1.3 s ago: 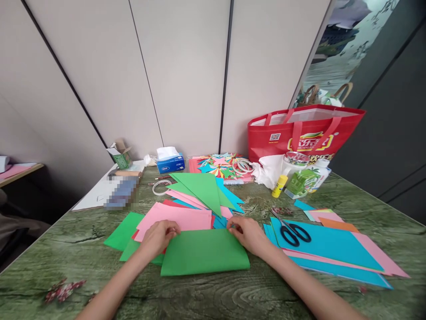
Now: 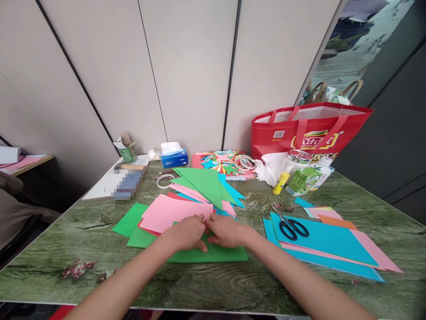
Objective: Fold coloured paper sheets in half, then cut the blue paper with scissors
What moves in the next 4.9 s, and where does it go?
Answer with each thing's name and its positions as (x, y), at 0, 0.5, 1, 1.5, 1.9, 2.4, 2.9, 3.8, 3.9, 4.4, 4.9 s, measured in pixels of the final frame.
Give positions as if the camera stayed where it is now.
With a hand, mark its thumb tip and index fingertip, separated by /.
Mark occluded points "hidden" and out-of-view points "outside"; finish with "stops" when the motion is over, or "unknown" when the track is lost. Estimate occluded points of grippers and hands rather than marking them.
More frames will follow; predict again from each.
green paper sheet: (209, 251) (205, 238) (207, 243) (207, 244) (205, 245) (205, 239) (180, 212) (161, 194) stops
green paper sheet: (205, 183) (205, 183) (205, 183) (205, 183) (205, 183) (205, 183) (204, 183) (188, 204) (189, 213) (203, 226) (199, 212)
left hand: (205, 254)/(201, 238) (209, 266)/(206, 230) (206, 268)/(207, 227) (181, 276)/(199, 234) (177, 270)/(194, 244) (177, 264)/(197, 246) (167, 236)/(180, 223) unknown
right hand: (211, 243)/(208, 233) (210, 261)/(210, 263) (226, 262)/(225, 268) (251, 260)/(250, 266) (254, 270)/(253, 269) (238, 259)/(249, 260) (226, 198)/(228, 200) (221, 221)/(214, 219) (220, 220)/(215, 217) (225, 210)/(220, 207) (233, 205)/(225, 200)

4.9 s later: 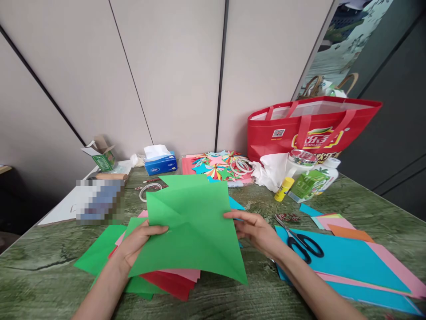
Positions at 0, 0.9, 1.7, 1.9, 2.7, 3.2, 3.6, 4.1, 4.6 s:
green paper sheet: (191, 231) (208, 221) (203, 211) (204, 213) (201, 215) (202, 223) (201, 232) stops
left hand: (172, 230)/(173, 219) (161, 214)/(158, 207) (172, 222)/(167, 227) (177, 228)/(174, 228) (176, 221)/(173, 223) (177, 223)/(166, 200) (168, 215)/(167, 212) (171, 219)/(167, 216) (166, 217)/(164, 214)
right hand: (233, 227)/(222, 219) (237, 232)/(233, 224) (230, 236)/(228, 232) (240, 220)/(238, 227) (231, 222)/(228, 223) (231, 224)/(228, 212) (230, 224)/(229, 218) (230, 227)/(229, 217) (230, 228)/(228, 217)

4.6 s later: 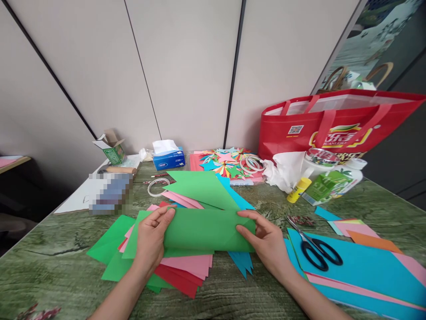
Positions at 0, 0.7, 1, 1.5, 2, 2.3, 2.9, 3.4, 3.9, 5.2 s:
green paper sheet: (209, 230) (209, 231) (210, 231) (211, 231) (212, 231) (213, 231) (213, 231) (213, 232) (210, 239) (213, 276)
left hand: (175, 212)/(173, 209) (174, 213)/(171, 211) (176, 213)/(173, 212) (177, 214)/(174, 213) (177, 213)/(174, 212) (179, 212)/(175, 213) (179, 214)/(174, 213) (180, 215)/(174, 213) (177, 219)/(175, 217) (178, 263)/(204, 256)
right hand: (240, 227)/(238, 215) (239, 227)/(238, 216) (245, 219)/(246, 214) (249, 216)/(248, 213) (251, 215)/(249, 212) (251, 215)/(249, 213) (252, 214)/(250, 214) (252, 214)/(249, 214) (244, 218)/(244, 221) (234, 263)/(220, 250)

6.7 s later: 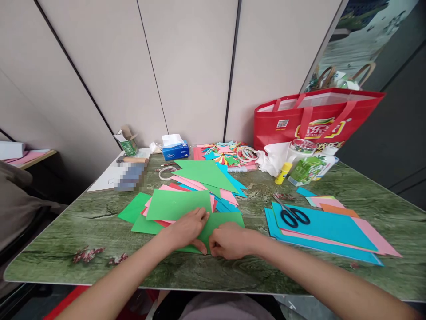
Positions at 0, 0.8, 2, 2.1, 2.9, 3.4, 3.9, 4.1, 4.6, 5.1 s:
green paper sheet: (209, 231) (211, 233) (218, 233) (218, 233) (191, 208) (195, 210) stops
green paper sheet: (208, 173) (208, 173) (208, 173) (208, 173) (205, 172) (198, 173) (195, 196) (195, 197) (197, 202) (208, 200)
left hand: (208, 255)/(210, 219) (212, 259)/(211, 218) (183, 252)/(207, 237) (190, 246)/(210, 234) (186, 194)/(190, 183) (185, 178)/(191, 180) (170, 174)/(183, 175) (170, 175)/(184, 175) (175, 175)/(188, 178) (190, 193)/(191, 183)
right hand: (218, 252)/(215, 257) (259, 256)/(257, 265) (253, 255)/(260, 257) (249, 234)/(255, 238) (228, 190)/(229, 182) (226, 193)/(223, 191) (223, 213)/(216, 196) (222, 213)/(216, 195) (225, 204)/(214, 190) (231, 190)/(226, 191)

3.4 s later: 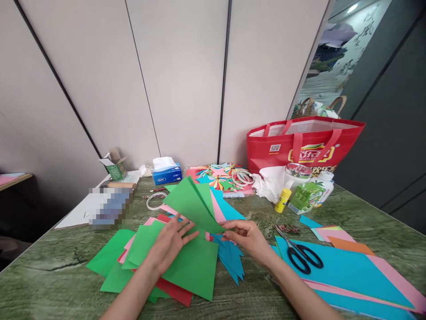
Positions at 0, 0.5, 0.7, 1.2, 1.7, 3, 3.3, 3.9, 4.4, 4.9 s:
green paper sheet: (193, 204) (189, 234) (189, 235) (191, 243) (204, 240) (202, 217) (203, 216) (203, 227) (204, 230) (203, 231)
left hand: (177, 213)/(184, 214) (159, 208)/(175, 208) (160, 209)/(177, 208) (165, 210)/(181, 211) (182, 234)/(183, 219) (163, 216)/(182, 213) (182, 231)/(177, 209) (183, 224)/(181, 213) (178, 221)/(178, 220) (175, 219)/(176, 214)
right hand: (225, 234)/(222, 229) (223, 262)/(214, 236) (222, 261)/(213, 234) (225, 251)/(212, 228) (231, 228)/(225, 228) (234, 222)/(230, 220) (233, 222)/(235, 216) (230, 229)/(228, 219) (232, 225)/(230, 220) (230, 226)/(230, 222)

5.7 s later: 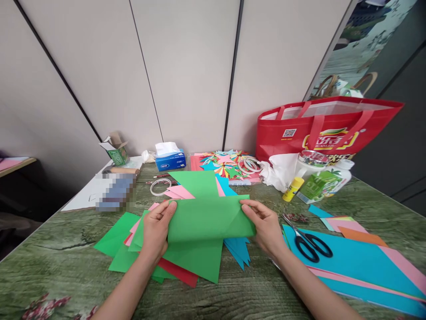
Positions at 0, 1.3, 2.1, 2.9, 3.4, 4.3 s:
right hand: (243, 208)/(241, 205) (248, 206)/(253, 198) (251, 204)/(255, 196) (250, 205)/(252, 197) stops

